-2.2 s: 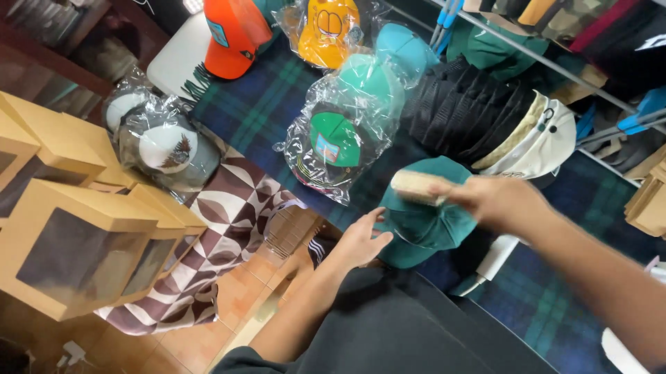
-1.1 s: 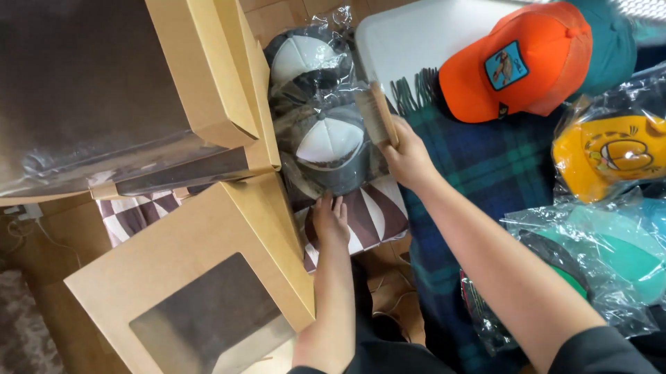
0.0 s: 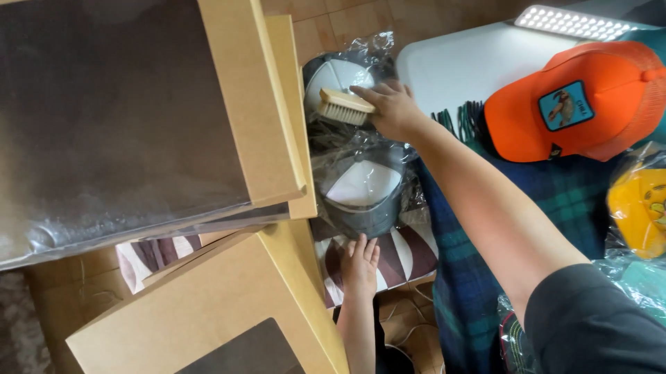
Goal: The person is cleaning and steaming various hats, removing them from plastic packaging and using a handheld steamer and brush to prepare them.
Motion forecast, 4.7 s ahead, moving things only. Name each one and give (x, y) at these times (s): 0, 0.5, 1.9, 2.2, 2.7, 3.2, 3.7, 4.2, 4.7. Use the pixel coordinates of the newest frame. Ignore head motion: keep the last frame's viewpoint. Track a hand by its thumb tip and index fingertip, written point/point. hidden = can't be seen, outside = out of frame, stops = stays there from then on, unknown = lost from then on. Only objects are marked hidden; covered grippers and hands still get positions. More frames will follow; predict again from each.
wooden cleaning brush: (348, 106) (610, 177) outside (655, 313) outside outside outside outside outside
bagged gray and white cap: (364, 194) (479, 242) (554, 246) stops
bagged gray and white cap: (338, 83) (338, 83) (338, 83) (359, 135) outside outside outside stops
left hand: (362, 234)/(358, 236) (411, 269)/(403, 259) (341, 150)/(341, 160) (355, 185)/(357, 185) (566, 293)/(561, 303) (665, 263)/(631, 235) outside outside outside
right hand: (371, 114)/(354, 86) (587, 207)/(589, 215) outside (637, 319)/(605, 277) outside outside outside outside outside

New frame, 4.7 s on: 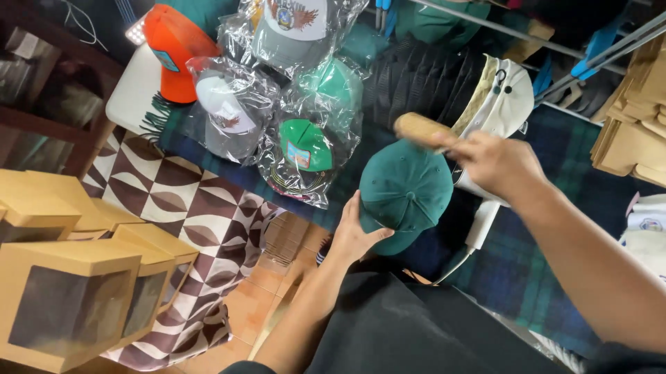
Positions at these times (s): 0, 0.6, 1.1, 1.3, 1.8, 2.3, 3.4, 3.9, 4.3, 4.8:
wooden cleaning brush: (429, 134) (357, 222) (459, 165) (427, 260) (419, 248) (430, 241) (455, 210) (377, 181) (342, 210) (462, 144)
dark green baseball cap: (406, 194) (410, 191) (405, 199) (405, 198) (400, 197) (400, 198) (403, 204) (403, 202) (418, 188) (409, 192)
left hand: (393, 233)/(356, 191) (365, 240)/(352, 211) (349, 237)/(357, 206) (348, 235)/(356, 206) (346, 230)/(354, 206) (344, 203)/(354, 207) (343, 192)/(364, 211) (339, 193)/(357, 211) (334, 200)/(362, 213) (357, 216)/(364, 206)
right hand: (456, 167)/(438, 159) (378, 194)/(371, 199) (465, 192)/(469, 174) (414, 289)/(432, 268) (407, 266)/(425, 253) (413, 263)/(432, 251) (441, 240)/(454, 224) (414, 210)/(384, 185) (361, 199)/(368, 207) (472, 177)/(471, 158)

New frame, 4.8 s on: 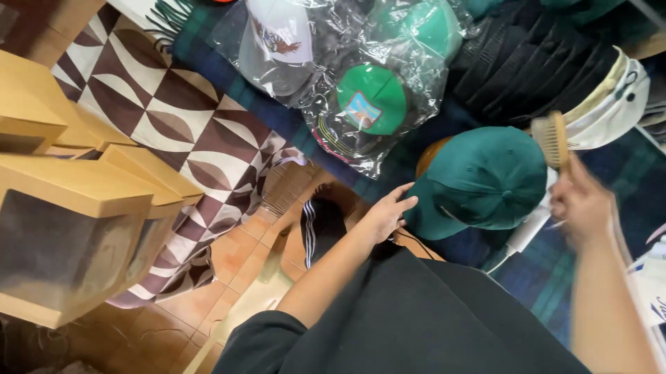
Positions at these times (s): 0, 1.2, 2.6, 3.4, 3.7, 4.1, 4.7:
wooden cleaning brush: (555, 143) (538, 159) (437, 244) (459, 173) (493, 129) (467, 115) (510, 221)
dark green baseball cap: (479, 182) (447, 181) (466, 186) (471, 183) (459, 194) (469, 188) (470, 182)
left hand: (415, 196)/(417, 184) (409, 201)/(409, 196) (402, 147)/(409, 173) (400, 169)/(407, 187) (397, 172)/(407, 188) (393, 173)/(408, 186) (411, 192)/(410, 177)
right hand: (556, 183)/(558, 161) (520, 202)/(539, 176) (426, 270)/(427, 260) (480, 215)/(484, 202) (521, 167)/(520, 149) (490, 127)/(486, 126) (497, 242)/(504, 230)

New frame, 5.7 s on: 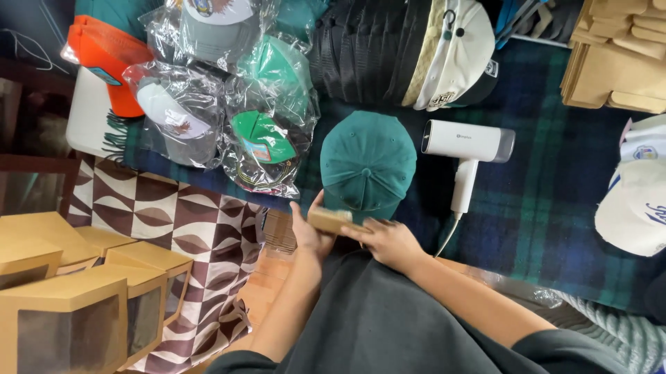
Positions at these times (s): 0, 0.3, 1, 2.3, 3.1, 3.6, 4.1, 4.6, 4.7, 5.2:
wooden cleaning brush: (336, 223) (435, 217) (410, 204) (410, 204) (410, 204) (410, 204) (410, 204) (431, 190) (432, 188) (416, 188)
left hand: (292, 200)/(323, 189) (300, 193)/(327, 187) (317, 175)/(318, 162) (308, 139)/(326, 127) (321, 142)/(320, 119) (339, 136)/(341, 115) (325, 118)/(346, 113) (326, 193)/(331, 190) stops
right hand: (368, 234)/(347, 227) (443, 250)/(441, 236) (437, 207)/(443, 187) (389, 208)/(403, 198) (392, 164)/(409, 134) (379, 157)/(393, 126) (407, 140)/(396, 126) (418, 225)/(436, 205) (420, 220)/(436, 202) (418, 215)/(412, 205)

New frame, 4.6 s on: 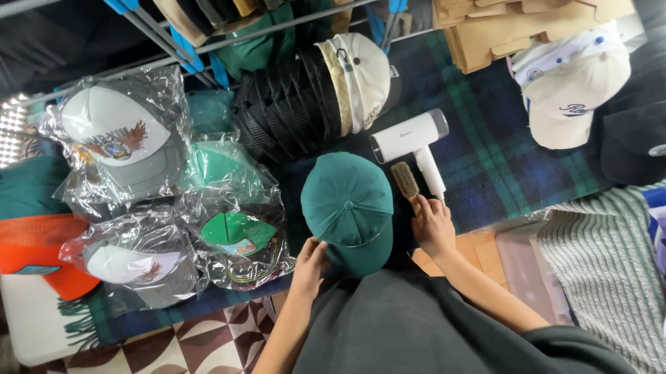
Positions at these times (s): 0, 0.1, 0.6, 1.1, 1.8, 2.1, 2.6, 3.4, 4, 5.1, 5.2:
wooden cleaning brush: (409, 188) (408, 185) (402, 195) (436, 247) (348, 135) (403, 175) (417, 218) stops
white handheld steamer: (411, 140) (411, 140) (411, 140) (411, 140) (411, 140) (411, 140) (411, 140) (379, 162) (388, 130) (423, 159) (425, 152)
left hand: (325, 244)/(327, 239) (323, 244)/(325, 242) (327, 245)/(327, 243) (328, 242)/(328, 237) (328, 241)/(326, 234) (322, 250)/(322, 242) (327, 249)/(330, 247) (344, 249)/(333, 243) stops
right hand: (415, 222)/(419, 197) (414, 217)/(417, 195) (415, 216)/(405, 210) (458, 256)/(458, 271) (380, 148)/(379, 139) (405, 201)/(406, 194) (433, 188)/(437, 183) (432, 184)/(413, 153) (440, 159)/(417, 114) (442, 195)/(444, 168) (444, 196)/(449, 163)

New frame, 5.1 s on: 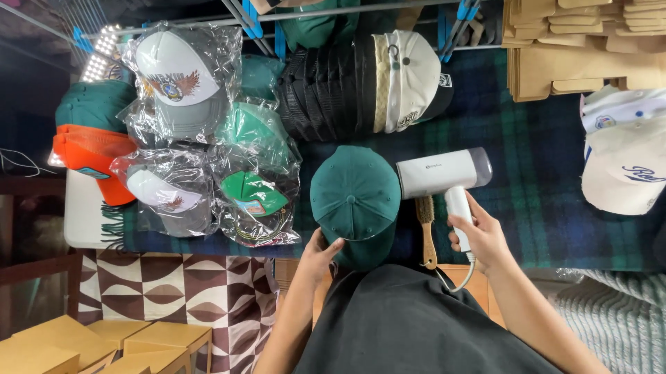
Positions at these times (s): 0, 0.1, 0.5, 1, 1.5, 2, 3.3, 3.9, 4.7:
dark green baseball cap: (355, 204) (353, 204) (348, 207) (356, 205) (356, 206) (355, 210) (349, 234) (360, 209) (362, 210)
white handheld steamer: (445, 177) (447, 170) (406, 203) (446, 222) (439, 175) (332, 121) (246, 215) (340, 128) (354, 144)
left hand: (345, 237)/(333, 224) (345, 237)/(333, 224) (344, 239)/(335, 227) (342, 242)/(338, 231) (328, 244)/(336, 235) (319, 246)/(331, 227) (324, 248)/(329, 228) (320, 250)/(324, 230) (342, 256)/(326, 236)
right hand: (450, 217)/(464, 191) (451, 219)/(469, 187) (422, 246)/(423, 227) (429, 264)/(455, 243) (434, 237)/(468, 198) (354, 166)/(351, 112) (263, 212)/(255, 211) (378, 157)/(357, 111) (408, 177)/(381, 137)

